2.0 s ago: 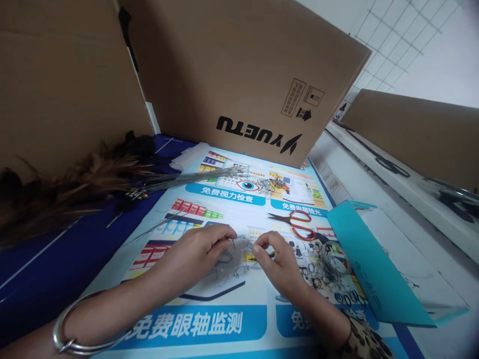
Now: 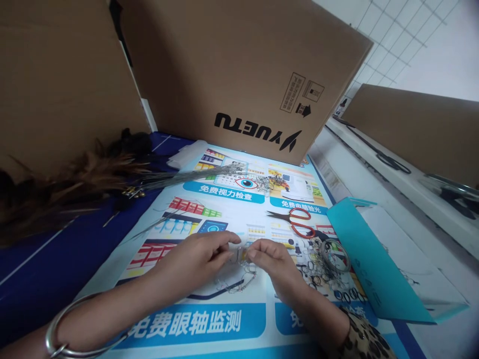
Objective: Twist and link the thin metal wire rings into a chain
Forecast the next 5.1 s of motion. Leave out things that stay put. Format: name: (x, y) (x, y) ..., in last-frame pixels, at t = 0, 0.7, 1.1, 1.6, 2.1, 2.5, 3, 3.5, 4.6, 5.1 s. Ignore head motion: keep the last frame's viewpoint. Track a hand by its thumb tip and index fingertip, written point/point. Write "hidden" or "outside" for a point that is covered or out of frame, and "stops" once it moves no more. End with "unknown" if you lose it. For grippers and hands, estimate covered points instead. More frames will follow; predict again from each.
tangled bunch of thin wire rings: (234, 269) (232, 274) (230, 279) (232, 289) (240, 282) (243, 283) (237, 281) (231, 271) (237, 268) (231, 267)
left hand: (230, 250)/(241, 244) (232, 250)/(240, 255) (234, 249)/(236, 259) (237, 258)/(236, 268) (238, 266)/(238, 268) (239, 270)/(235, 275) (238, 256)/(239, 265) (238, 246)/(238, 253) (238, 246)/(237, 249) (238, 244)/(235, 249)
right hand: (250, 251)/(248, 259) (247, 253)/(246, 263) (245, 255)/(242, 262) (244, 261)/(247, 264) (249, 254)/(253, 259) (250, 254)/(250, 253) (251, 255)/(253, 257) (250, 255)/(251, 258) (262, 242)/(263, 246) (256, 245)/(258, 250)

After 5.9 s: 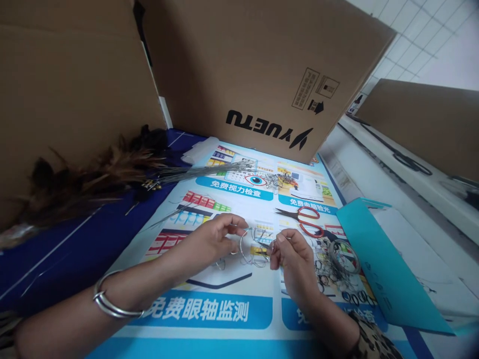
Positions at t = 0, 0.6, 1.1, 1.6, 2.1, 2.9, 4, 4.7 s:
tangled bunch of thin wire rings: (226, 254) (226, 251) (226, 252) (224, 251) (227, 251) (228, 249) (215, 249) (216, 250)
left hand: (243, 245)/(246, 226) (233, 236)/(239, 225) (230, 230)/(235, 220) (229, 228)/(235, 218) (231, 228)/(238, 223) (231, 227)/(238, 223) (203, 219)/(209, 220) (214, 229)/(211, 233)
right hand: (281, 234)/(278, 241) (278, 237)/(276, 245) (270, 241)/(271, 250) (272, 239)/(272, 249) (273, 239)/(271, 248) (271, 243)/(271, 250) (277, 232)/(276, 237) (267, 244)/(266, 253)

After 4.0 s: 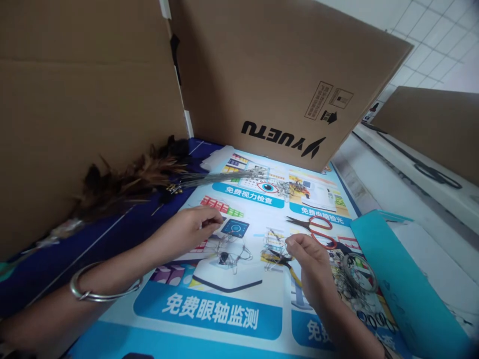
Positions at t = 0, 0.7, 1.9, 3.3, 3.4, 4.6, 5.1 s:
tangled bunch of thin wire rings: (228, 253) (229, 254) (229, 256) (222, 251) (221, 251) (222, 254) (218, 251)
small cluster of thin wire rings: (274, 247) (266, 252) stops
left hand: (219, 224)/(224, 225) (228, 234)/(225, 237) (232, 237)/(241, 232) (231, 227)/(233, 230) (232, 227)/(233, 230) (231, 232)/(237, 234) (227, 230)/(237, 231)
right hand: (289, 241)/(287, 246) (278, 253)/(277, 262) stops

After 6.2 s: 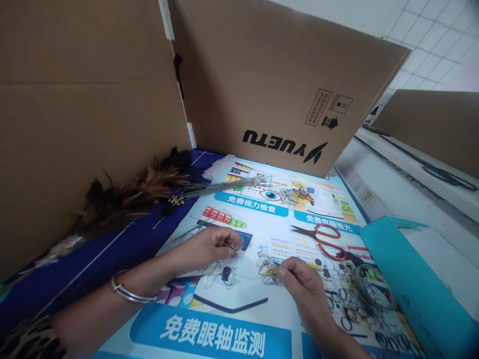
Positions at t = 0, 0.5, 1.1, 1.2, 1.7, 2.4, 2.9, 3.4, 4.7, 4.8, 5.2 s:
tangled bunch of thin wire rings: (222, 268) (225, 269) (213, 288) (212, 289) (208, 286) (208, 284) (209, 283) (210, 284) (213, 288) stops
small cluster of thin wire rings: (268, 266) (270, 268) (260, 273) (254, 274) (250, 274) stops
left hand: (238, 252)/(239, 249) (242, 254)/(242, 243) (228, 271)/(228, 254) (226, 272)/(226, 256) (218, 265)/(221, 253) (212, 253)/(218, 251) (212, 253)/(217, 253) (209, 254)/(214, 255) (211, 272)/(213, 272) stops
right hand: (281, 268)/(282, 280) (283, 265)/(282, 276) (266, 265)/(268, 274) (262, 263)/(263, 273) (258, 270)/(260, 280) (255, 272)/(258, 283) stops

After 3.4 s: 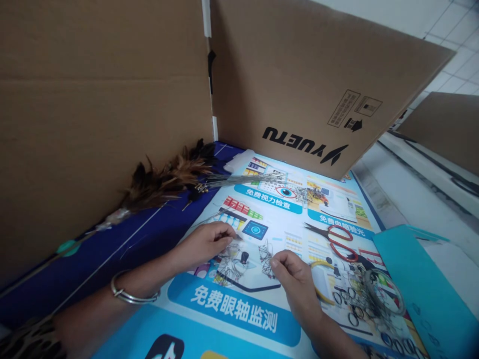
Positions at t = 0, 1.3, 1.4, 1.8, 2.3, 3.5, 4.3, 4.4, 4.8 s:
small cluster of thin wire rings: (266, 260) (266, 261) (266, 262) (266, 261) (265, 261) (264, 262) (258, 265) (257, 265) (244, 261)
left hand: (232, 239)/(235, 240) (233, 254)/(236, 255) (234, 255)/(236, 254) (233, 255)/(238, 254) (233, 256)/(239, 254) (236, 259)/(239, 256) (240, 253)/(233, 247) (239, 250)/(232, 243) (237, 245)/(233, 236)
right hand: (273, 258)/(273, 268) (272, 260)/(274, 270) (273, 260)/(273, 269) (273, 260)/(274, 269) (272, 261)/(273, 269) (271, 263)/(271, 270) (263, 264)/(263, 271) (262, 263)/(262, 270) (247, 257)/(245, 261)

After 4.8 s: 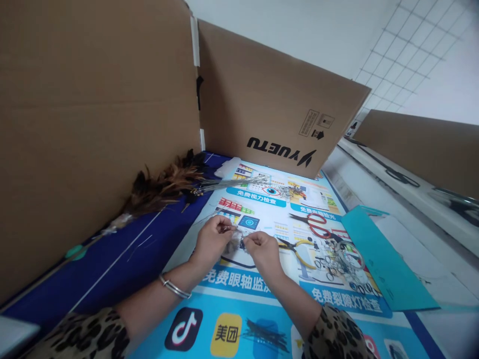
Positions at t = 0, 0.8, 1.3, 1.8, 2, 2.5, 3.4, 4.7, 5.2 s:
tangled bunch of thin wire rings: (232, 243) (237, 243) (241, 245) (244, 247) (245, 246) (247, 246) (245, 251) (233, 247) (230, 247)
small cluster of thin wire rings: (243, 242) hidden hidden hidden hidden hidden hidden (253, 251) (256, 252)
left hand: (237, 231)/(232, 225) (241, 231)/(238, 224) (243, 232)/(242, 227) (246, 235)/(245, 229) (245, 235)/(245, 229) (243, 235)/(247, 230) (241, 234)/(242, 235) (234, 227)/(233, 233) (234, 227)/(232, 233)
right hand: (246, 239)/(245, 243) (244, 236)/(241, 240) (248, 234)/(246, 238) (250, 236)/(247, 238) (251, 236)/(249, 237) (252, 234)/(250, 236) (255, 236)/(251, 236) (252, 255)/(252, 245) (260, 255)/(256, 246)

